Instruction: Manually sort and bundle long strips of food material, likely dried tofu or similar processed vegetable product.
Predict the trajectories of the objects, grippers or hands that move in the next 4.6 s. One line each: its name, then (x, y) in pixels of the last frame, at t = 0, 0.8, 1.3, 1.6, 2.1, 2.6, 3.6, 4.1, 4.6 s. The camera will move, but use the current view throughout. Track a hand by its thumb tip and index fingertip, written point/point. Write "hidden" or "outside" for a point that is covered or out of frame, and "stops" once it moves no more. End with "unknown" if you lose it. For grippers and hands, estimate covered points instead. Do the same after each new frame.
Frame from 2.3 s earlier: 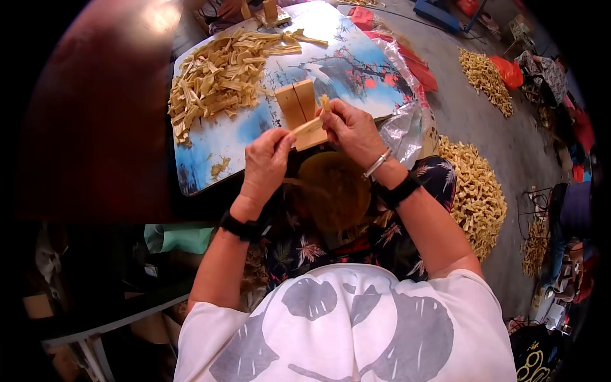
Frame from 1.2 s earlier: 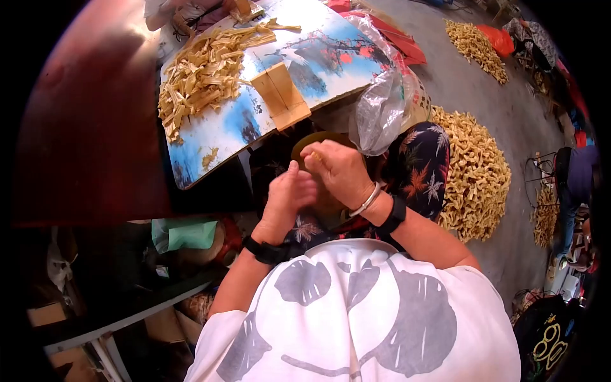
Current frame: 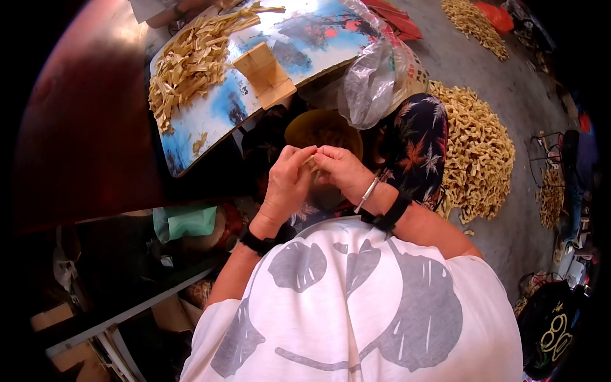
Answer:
pale yellow tofu skin strip: (309, 163) (300, 154) (294, 135) (304, 129) (278, 103) (240, 92) (294, 150) (314, 152) (306, 156)
left hand: (305, 165)/(313, 148) (284, 153)/(287, 150) (287, 138)/(286, 124) (296, 144)/(302, 143) (266, 115)/(272, 116) (244, 74)/(250, 79) (300, 152)/(308, 151) (303, 153)/(308, 135) (299, 149)/(302, 140)
right hand: (315, 153)/(307, 160) (320, 156)/(323, 151) (297, 144)/(303, 133) (292, 138)/(303, 127) (286, 86)/(284, 91) (274, 62)/(277, 58) (301, 181)/(303, 175) (317, 139)/(318, 144) (314, 147)/(302, 152)

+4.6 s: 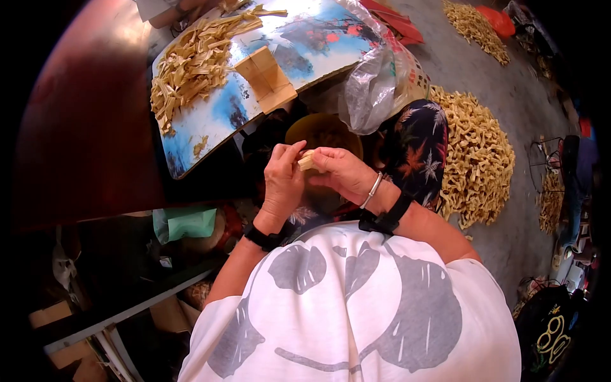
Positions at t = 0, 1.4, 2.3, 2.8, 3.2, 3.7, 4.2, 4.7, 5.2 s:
pale yellow tofu skin strip: (305, 161) (306, 143) (251, 118) (290, 127) (309, 157) (307, 162) (291, 142) (309, 149) (320, 131)
left hand: (299, 154)/(302, 146) (295, 160)/(297, 161) (244, 77)/(249, 82) (290, 128)/(295, 126) (312, 160)/(315, 152) (289, 153)/(295, 142) (271, 139)/(284, 130) (295, 144)/(311, 125) (306, 133)/(317, 116)
right hand: (314, 153)/(302, 157) (298, 151)/(299, 147) (278, 66)/(281, 63) (289, 119)/(290, 113) (305, 186)/(308, 183) (317, 148)/(315, 150) (302, 173)/(307, 165) (312, 127)/(313, 130) (320, 133)/(320, 126)

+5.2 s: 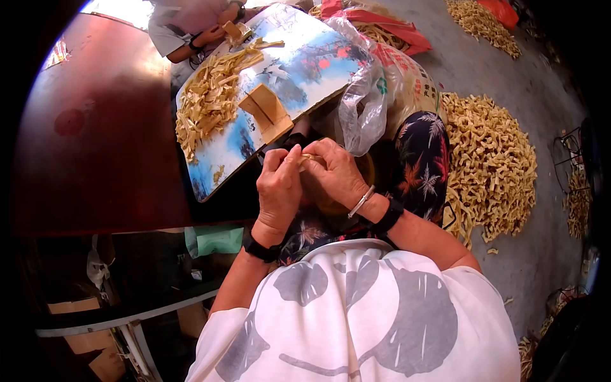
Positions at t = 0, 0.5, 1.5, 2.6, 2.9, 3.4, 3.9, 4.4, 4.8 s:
pale yellow tofu skin strip: (305, 159) (303, 163) (279, 161) (301, 176) (287, 177) (263, 128) (248, 114) (280, 144) (293, 162)
left hand: (292, 163)/(299, 146) (290, 161)/(295, 150) (284, 165)/(289, 154) (293, 191)/(300, 192) (279, 183)/(287, 187) (254, 137)/(258, 139) (248, 113)/(251, 114) (285, 157)/(285, 146) (297, 180)/(308, 179)
right hand: (306, 161)/(306, 154) (304, 164)/(300, 162) (302, 173)/(304, 164) (301, 145)/(304, 155) (288, 165)/(293, 168) (269, 113)/(278, 119) (274, 101)/(277, 96) (278, 149)/(281, 145) (292, 204)/(284, 197)

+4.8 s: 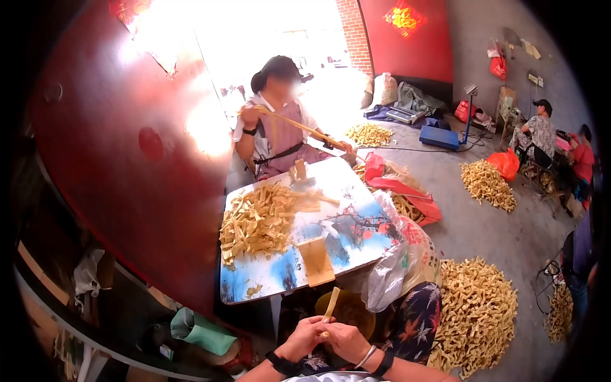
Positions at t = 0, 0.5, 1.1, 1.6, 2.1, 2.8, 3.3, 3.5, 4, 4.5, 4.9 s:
pale yellow tofu skin strip: (331, 306) (345, 326) (342, 328) (341, 316) (329, 314) (326, 308) (329, 307) (329, 306) (320, 314) (314, 251) (305, 254)
left hand: (327, 318)/(334, 320) (339, 327)/(344, 319) (338, 324)/(344, 317) (336, 317)/(339, 316) (316, 313)/(317, 313) (320, 317)/(322, 317) (321, 318)/(322, 320) (321, 316)/(321, 312) (316, 293)/(319, 292) (306, 253)/(305, 253) (301, 256)/(303, 257)
right hand: (325, 335)/(321, 329) (345, 314)/(346, 318) (347, 318)/(340, 319) (345, 314)/(343, 311) (341, 321)/(346, 316) (326, 302)/(330, 306) (325, 312)/(328, 311) (326, 312)/(330, 312) (327, 299)/(331, 303) (323, 248)/(324, 245) (331, 256)/(332, 255)

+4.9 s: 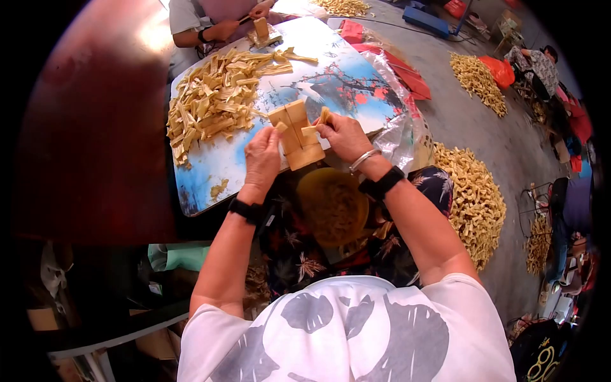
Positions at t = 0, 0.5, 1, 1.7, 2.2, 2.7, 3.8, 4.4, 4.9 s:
long pale yellow tofu skin strip: hidden hidden hidden hidden (420, 229) (516, 231) (494, 231) (328, 199) (328, 228)
left hand: (274, 131)/(277, 132) (214, 104)/(204, 92) (231, 144)/(231, 137) (234, 145)/(232, 137) (237, 145)/(236, 139) (281, 131)/(282, 112) (288, 14)/outside (295, 171)/(311, 168) (326, 217)/(333, 214)
right hand: (318, 126)/(318, 125) (411, 179)/(404, 170) (431, 264)/(429, 262) (401, 241)/(403, 239) (425, 225)/(423, 226) (570, 191)/(564, 181) unknown

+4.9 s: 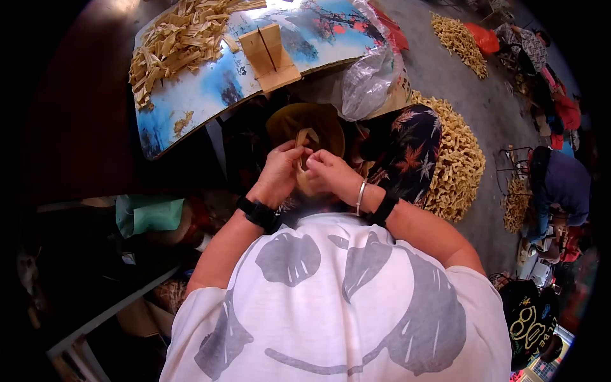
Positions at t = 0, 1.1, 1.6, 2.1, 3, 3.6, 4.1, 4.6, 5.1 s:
long pale yellow tofu skin strip: (305, 158) (396, 98) (440, 100) (353, 85) (332, 100) (324, 132) (316, 131) (301, 136) (287, 130)
left hand: (302, 145)/(309, 142) (268, 131)/(273, 126) (262, 120)/(265, 117) (296, 103)/(307, 96) (305, 116)/(307, 120) (306, 134)/(317, 124) (308, 137)/(317, 120) (289, 132)/(290, 133) (291, 137)/(289, 126)
right hand: (307, 163)/(305, 165) (531, 92)/(516, 73) unknown

